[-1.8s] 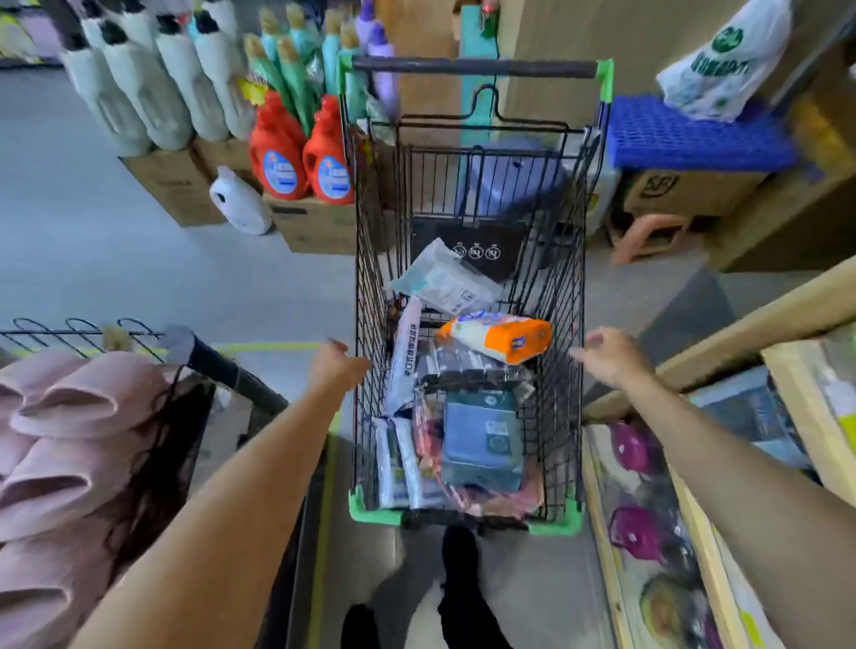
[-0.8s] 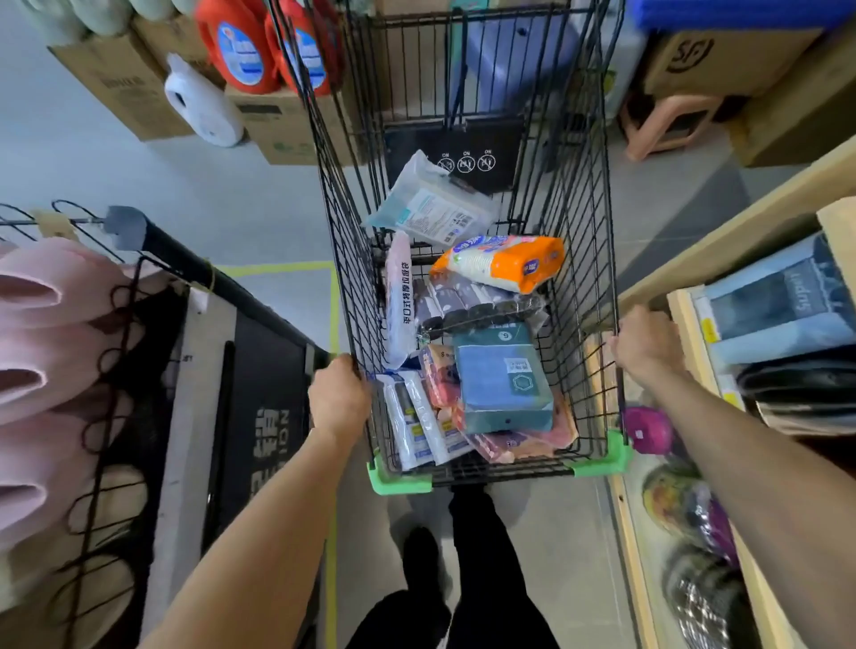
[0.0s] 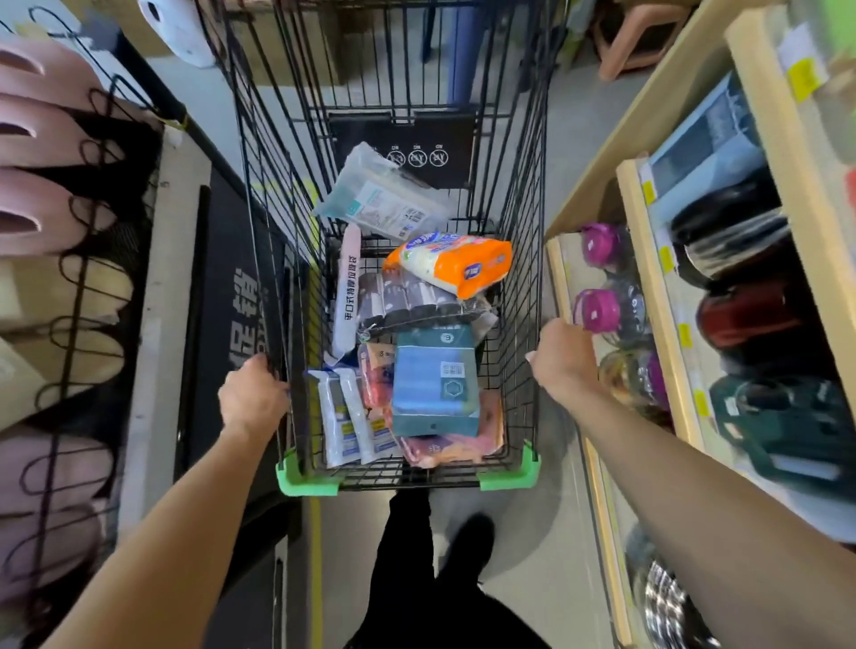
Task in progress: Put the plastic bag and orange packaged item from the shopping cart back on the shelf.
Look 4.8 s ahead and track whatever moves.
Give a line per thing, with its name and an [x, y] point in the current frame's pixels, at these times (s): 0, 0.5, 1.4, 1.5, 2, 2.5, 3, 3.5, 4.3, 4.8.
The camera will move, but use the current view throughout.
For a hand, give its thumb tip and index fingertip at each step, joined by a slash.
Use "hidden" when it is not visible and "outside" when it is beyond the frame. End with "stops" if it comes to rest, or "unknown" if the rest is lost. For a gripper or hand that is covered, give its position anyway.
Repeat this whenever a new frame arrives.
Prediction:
black wire shopping cart: [405, 241] [418, 309] stops
clear and teal bag of plastic cups: [381, 198] [381, 198] [407, 301] [406, 295] [564, 190] outside outside outside outside outside
orange pack of paper cups: [452, 262] [452, 262] [465, 360] [471, 365] [631, 494] outside outside outside outside outside
left hand: [281, 384]/[271, 381] [303, 467]/[272, 492] [386, 301]/[376, 302] [384, 302]/[375, 296] [523, 237]/[497, 110] outside outside outside outside outside
right hand: [535, 356]/[545, 358] [544, 472]/[551, 465] [463, 374]/[496, 373] [469, 387]/[506, 384] [629, 560]/[652, 527] outside outside outside outside outside

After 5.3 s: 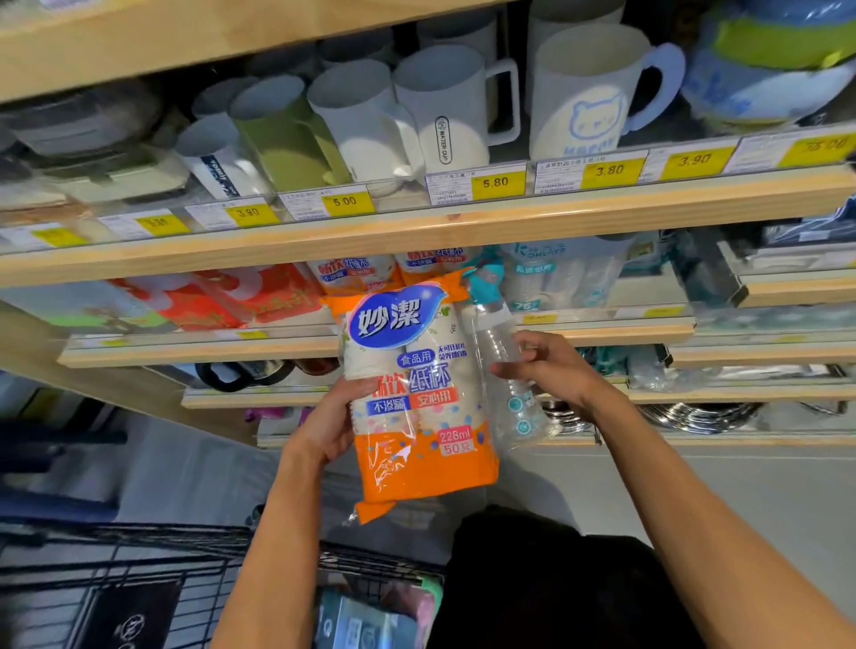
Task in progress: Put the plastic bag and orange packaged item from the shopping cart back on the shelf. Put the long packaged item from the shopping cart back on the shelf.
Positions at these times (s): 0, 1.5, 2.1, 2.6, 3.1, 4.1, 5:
black wire shopping cart: [167, 595] [167, 595] [167, 595] [167, 595] [167, 595] [167, 595] outside
clear and teal bag of plastic cups: [503, 361] [597, 366] [737, 335] [751, 298] [687, 286] [648, 271] [611, 291]
orange pack of paper cups: [412, 395] [452, 288] [421, 284] stops
left hand: [385, 399]/[398, 373] [426, 268]/[410, 271] [437, 290]/[385, 289] [614, 293]/[639, 258] [613, 299]/[597, 293] [606, 284]/[586, 272] [471, 643]/outside
right hand: [489, 364]/[497, 358] [631, 412]/[632, 376] [737, 386]/[763, 361] [744, 329]/[780, 313] [700, 306]/[708, 288] [689, 262]/[687, 245] [472, 511]/[474, 517]

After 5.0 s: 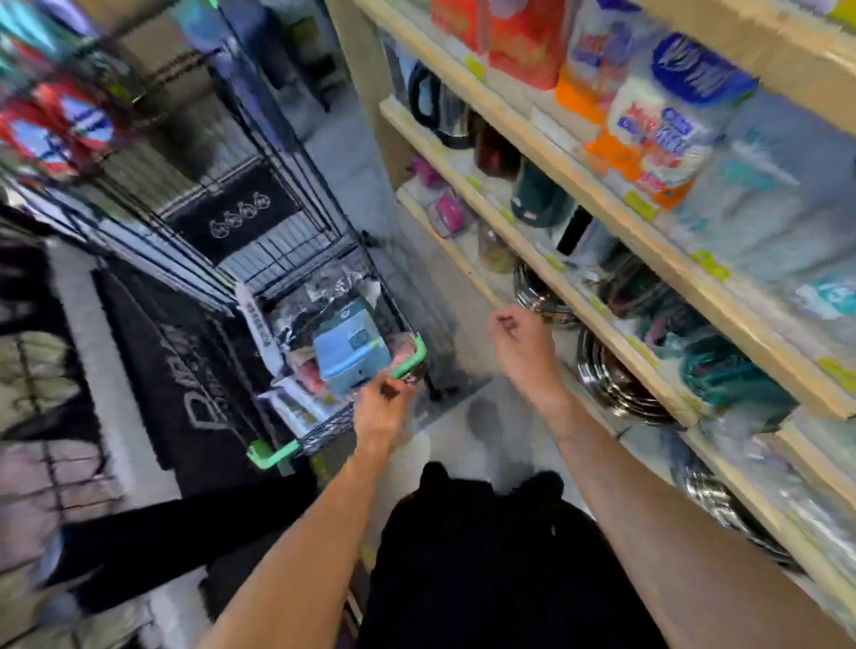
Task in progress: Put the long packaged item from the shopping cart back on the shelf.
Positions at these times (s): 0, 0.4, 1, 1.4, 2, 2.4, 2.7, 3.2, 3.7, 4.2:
black wire shopping cart: [261, 268] [224, 289] [279, 359] [352, 473] outside outside outside outside stops
long white and pink pack of garbage bags: [258, 328] [258, 328] [258, 328] [258, 328] [258, 328] [258, 328] [258, 328] outside outside outside
left hand: [411, 385]/[406, 391] [338, 453]/[324, 425] [362, 522]/[345, 487] outside/[419, 607] outside outside outside outside outside outside
right hand: [490, 320]/[488, 326] [393, 394]/[396, 398] [444, 444]/[419, 418] [551, 567]/[486, 558] outside outside outside outside outside outside

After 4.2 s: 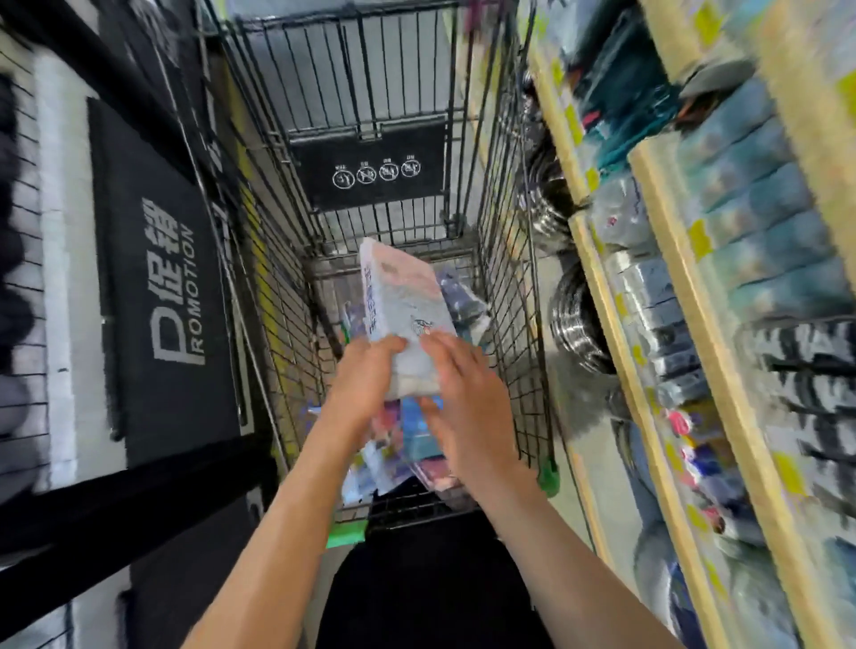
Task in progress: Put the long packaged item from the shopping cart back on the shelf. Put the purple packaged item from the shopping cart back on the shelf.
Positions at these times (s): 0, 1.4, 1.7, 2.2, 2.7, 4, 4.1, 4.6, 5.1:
long white and pink pack of garbage bags: [404, 308] outside outside outside outside hidden hidden hidden hidden
blue and teal pack of garbage bags: [419, 428] [419, 428] [419, 428] [419, 428] [419, 428] [419, 428] [419, 428] [419, 428] [461, 390]
left hand: [410, 339]/[398, 346] outside outside outside outside [416, 425]/[425, 439] [393, 432]/[402, 444] [425, 427]/[421, 441] [439, 427]/[436, 432]
right hand: [425, 407]/[427, 342] outside outside outside outside [512, 456]/[508, 467] [485, 468]/[482, 483] [471, 466]/[470, 471] [470, 437]/[475, 438]

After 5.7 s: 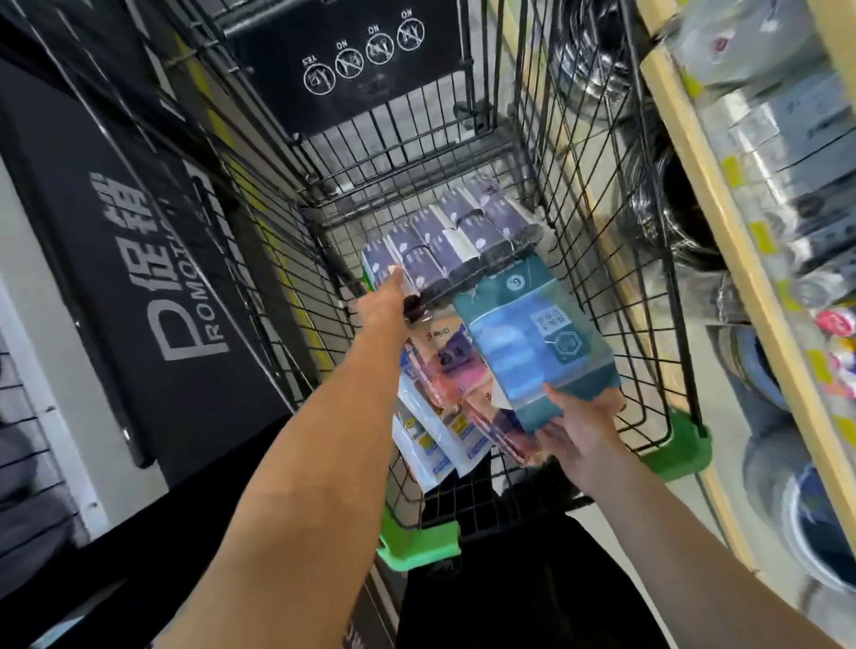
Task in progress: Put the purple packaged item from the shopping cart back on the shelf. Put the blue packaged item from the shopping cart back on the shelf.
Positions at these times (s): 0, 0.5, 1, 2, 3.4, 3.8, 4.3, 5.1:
purple multipack of rolls: [448, 241] [437, 232] [393, 257] outside outside stops
blue and teal pack of garbage bags: [535, 337] [528, 327] [519, 244] [539, 260] [539, 260] [539, 260] [482, 227] [567, 234]
left hand: [403, 265]/[389, 298] [428, 254]/[387, 261] [390, 309]/[301, 293] outside unknown
right hand: [536, 388]/[563, 389] [520, 352]/[547, 373] [534, 315]/[522, 334] outside unknown

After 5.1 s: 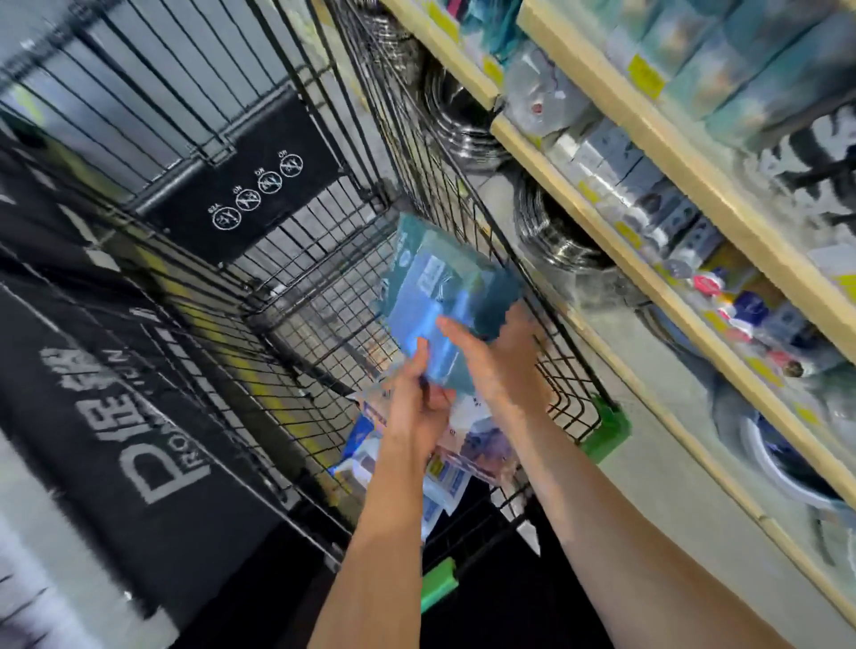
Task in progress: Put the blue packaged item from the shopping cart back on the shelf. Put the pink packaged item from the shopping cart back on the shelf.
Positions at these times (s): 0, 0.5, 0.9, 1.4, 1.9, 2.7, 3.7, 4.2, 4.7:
black wire shopping cart: [321, 294] [321, 294] [321, 294] [321, 294] [321, 294] [345, 291] [556, 543] outside outside
blue and teal pack of garbage bags: [444, 301] [733, 321] outside outside outside hidden hidden hidden hidden
left hand: [433, 346]/[450, 348] [525, 283]/[513, 253] outside outside outside [466, 567]/[471, 569] outside outside outside
right hand: [436, 319]/[471, 298] [791, 394]/outside outside outside outside [611, 446]/[607, 452] outside outside outside

